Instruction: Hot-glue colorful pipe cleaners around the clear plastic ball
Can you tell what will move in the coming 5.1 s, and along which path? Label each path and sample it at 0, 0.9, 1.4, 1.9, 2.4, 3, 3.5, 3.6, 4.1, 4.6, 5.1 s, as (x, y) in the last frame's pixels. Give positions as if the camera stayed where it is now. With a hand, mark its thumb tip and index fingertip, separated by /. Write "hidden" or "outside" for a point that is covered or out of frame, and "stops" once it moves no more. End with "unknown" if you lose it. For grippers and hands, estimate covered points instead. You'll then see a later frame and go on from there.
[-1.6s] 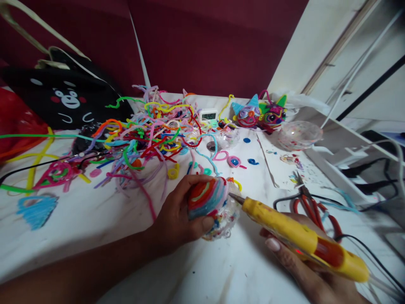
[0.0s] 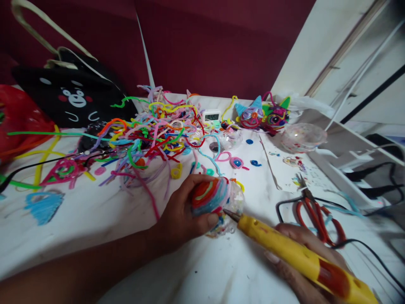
clear plastic ball wrapped with colorful pipe cleaners: (216, 205) (183, 163) (186, 163) (190, 170) (193, 175) (200, 183) stops
yellow hot glue gun: (292, 253) (247, 228) stops
light blue pipe cleaner: (212, 157) (212, 157) (215, 145) (207, 127) (274, 73) (218, 145) (217, 154) (219, 155) (221, 156) (219, 153) (219, 151)
left hand: (219, 219)/(215, 183) (185, 163)/(173, 149) (187, 166)/(177, 150) (193, 175)/(185, 155) (198, 184)/(191, 160) (204, 194)/(201, 166) stops
right hand: (276, 257)/(269, 238) (264, 223)/(267, 231) (218, 173)/(216, 176) (235, 131)/(225, 131) (299, 59)/(326, 38) (223, 189)/(216, 189) (221, 194)/(212, 196) (223, 194)/(213, 197) (228, 195)/(218, 200) (226, 191)/(220, 194) (222, 192)/(213, 187)

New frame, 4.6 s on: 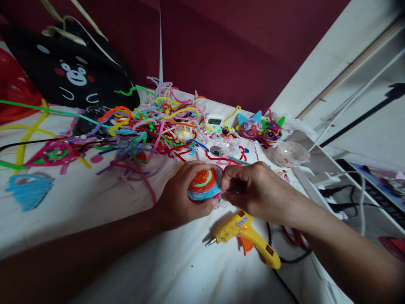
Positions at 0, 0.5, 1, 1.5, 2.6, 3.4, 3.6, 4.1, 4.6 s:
clear plastic ball wrapped with colorful pipe cleaners: (205, 186) (203, 186) (202, 186) (205, 186) (209, 193) (210, 196) (209, 194) (210, 189) (211, 185)
light blue pipe cleaner: (234, 160) (234, 159) (238, 159) (229, 185) (226, 191) (228, 194) (226, 192) (226, 190) (227, 186)
left hand: (210, 197)/(213, 170) (207, 197)/(211, 170) (201, 197)/(208, 170) (200, 198)/(210, 171) (204, 207)/(217, 180) (208, 211)/(217, 180) (205, 210)/(214, 177) (207, 210)/(214, 174) (208, 202)/(213, 168)
right hand: (230, 194)/(227, 196) (226, 195)/(221, 189) (226, 194)/(221, 191) (228, 187)/(224, 189) (228, 190)/(230, 191) (227, 196)/(232, 188) (226, 194)/(230, 179) (226, 189)/(227, 164) (225, 181)/(231, 159)

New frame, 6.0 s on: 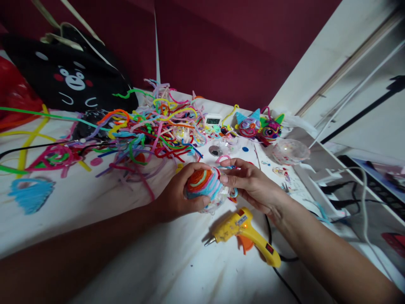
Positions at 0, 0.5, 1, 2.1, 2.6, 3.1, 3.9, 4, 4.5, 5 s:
clear plastic ball wrapped with colorful pipe cleaners: (206, 187) (207, 192) (207, 190) (210, 183) (208, 180) (209, 182) (217, 206) (218, 206) (223, 219) (226, 221)
yellow hot glue gun: (240, 227) (240, 227) (240, 227) (241, 228) (268, 217) (242, 228) (242, 241) stops
light blue pipe cleaner: (220, 188) (221, 191) (223, 181) (217, 170) (215, 168) (216, 167) (232, 205) (234, 208) (236, 216) (236, 221)
left hand: (207, 201)/(208, 171) (208, 204)/(216, 174) (208, 200)/(212, 172) (205, 184)/(208, 163) (205, 182)/(206, 162) (207, 186)/(206, 163) (216, 229)/(225, 188) (216, 232)/(227, 190) (219, 250)/(232, 199) (220, 251)/(235, 202)
right hand: (218, 179)/(224, 165) (220, 182)/(224, 170) (233, 176)/(234, 166) (253, 245)/(254, 245) (288, 244)/(277, 219) (259, 251)/(253, 237) (251, 219)/(250, 199) (248, 212)/(247, 204) (251, 209)/(246, 208) (246, 214)/(248, 214)

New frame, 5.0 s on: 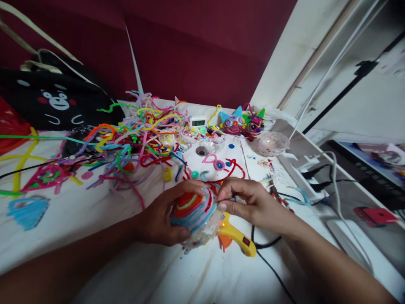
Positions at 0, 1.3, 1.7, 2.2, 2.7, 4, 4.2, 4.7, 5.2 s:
clear plastic ball wrapped with colorful pipe cleaners: (197, 215) (198, 198) (206, 179) (213, 162) (212, 161) (202, 163) (197, 157) (201, 162) (200, 163)
yellow hot glue gun: (227, 231) (227, 231) (227, 231) (227, 231) (227, 231) (227, 231) (227, 231) (217, 227) (239, 207)
light blue pipe cleaner: (209, 214) (204, 206) (208, 185) (211, 168) (210, 165) (197, 162) (193, 159) (200, 165) (200, 170)
left hand: (192, 241)/(206, 198) (183, 221)/(206, 161) (192, 192)/(186, 149) (196, 162)/(184, 157) (193, 162)/(178, 156) (212, 172)/(200, 161) (207, 175)/(194, 163) (204, 182)/(198, 170) (201, 183)/(196, 173)
right hand: (218, 207)/(221, 207) (218, 204)/(207, 181) (222, 182)/(218, 165) (228, 170)/(226, 157) (227, 169)/(227, 156) (217, 182)/(220, 170) (236, 227)/(234, 224) (238, 244)/(233, 240) (259, 221)/(246, 205)

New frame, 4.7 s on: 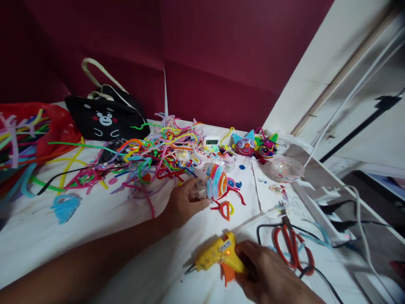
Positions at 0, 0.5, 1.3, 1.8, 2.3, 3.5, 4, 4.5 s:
clear plastic ball wrapped with colorful pipe cleaners: (212, 182) (211, 182) (216, 190) (220, 192) stops
yellow hot glue gun: (223, 253) (246, 233) (284, 226) (281, 229) (279, 233) (278, 232) (283, 234) (280, 232)
light blue pipe cleaner: (211, 184) (211, 189) (219, 203) (221, 206) stops
left hand: (214, 202)/(209, 189) (210, 202)/(207, 192) (208, 209)/(210, 198) (209, 212)/(213, 200) (211, 210)/(214, 202) (209, 209)/(214, 201) stops
right hand: (244, 278)/(239, 271) (266, 253)/(254, 233) (264, 239)/(278, 229) unknown

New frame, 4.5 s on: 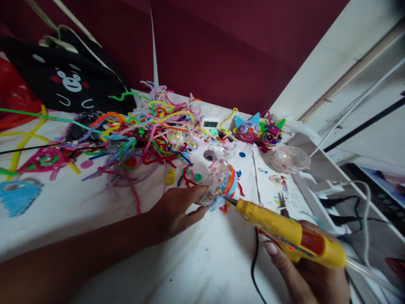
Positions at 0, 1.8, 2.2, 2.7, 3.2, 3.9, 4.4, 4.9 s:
yellow hot glue gun: (287, 233) hidden (272, 216) (273, 215) (273, 214) (274, 214) (272, 214) (269, 213)

